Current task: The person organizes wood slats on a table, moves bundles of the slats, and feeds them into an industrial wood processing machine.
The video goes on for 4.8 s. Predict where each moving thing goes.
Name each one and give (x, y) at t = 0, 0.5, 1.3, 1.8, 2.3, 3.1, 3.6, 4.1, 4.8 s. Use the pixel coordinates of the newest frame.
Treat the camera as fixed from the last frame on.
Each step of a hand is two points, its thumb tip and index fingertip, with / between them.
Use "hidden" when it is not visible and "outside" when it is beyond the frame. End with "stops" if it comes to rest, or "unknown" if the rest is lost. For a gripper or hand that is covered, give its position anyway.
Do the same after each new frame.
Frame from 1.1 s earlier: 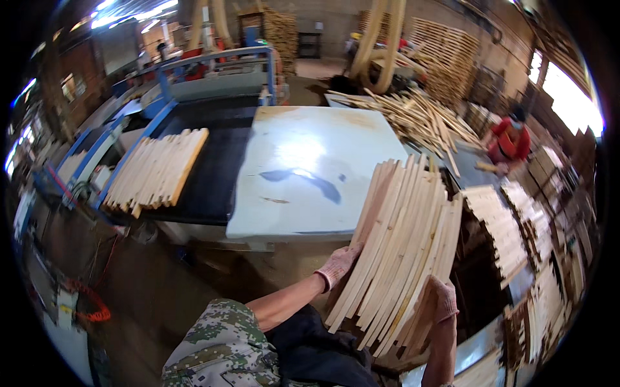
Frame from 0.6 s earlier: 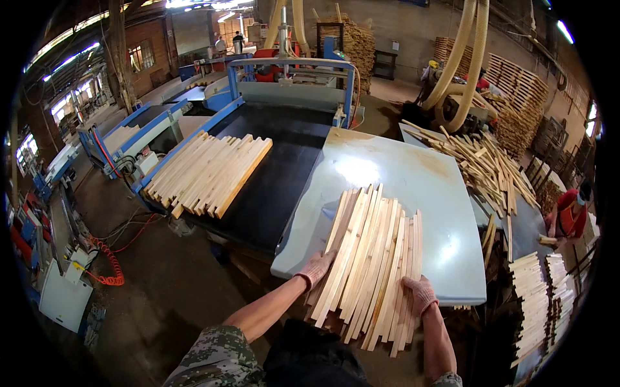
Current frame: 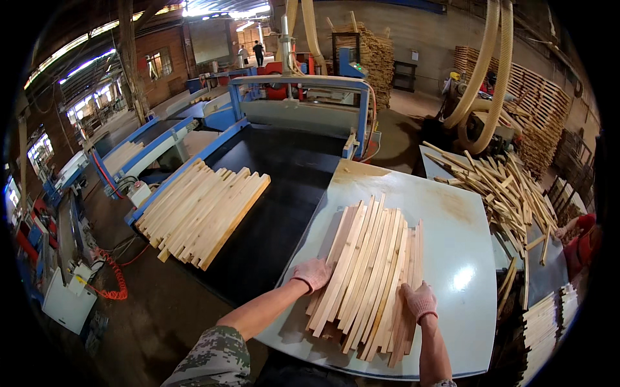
medium bunch of wood slats: hidden hidden (341, 252) (274, 252) (254, 235) (260, 238) stops
small bunch of wood slats: hidden hidden hidden hidden hidden (337, 267) (336, 259) (307, 239) (323, 256)
left hand: (333, 265)/(324, 261) (340, 263)/(333, 257) (327, 262)/(312, 252) (264, 254)/(254, 249) (247, 247)/(244, 225) (241, 247)/(241, 228) (242, 248)/(241, 228) (244, 248)/(242, 229) (158, 217)/(148, 207)
right hand: (406, 286)/(419, 285) (406, 278)/(413, 274) (358, 264)/(375, 274) (284, 258)/(301, 269) (269, 242)/(286, 247) (306, 329)/(338, 335) (305, 322)/(335, 318) (278, 274)/(301, 267) (319, 229)/(331, 225)

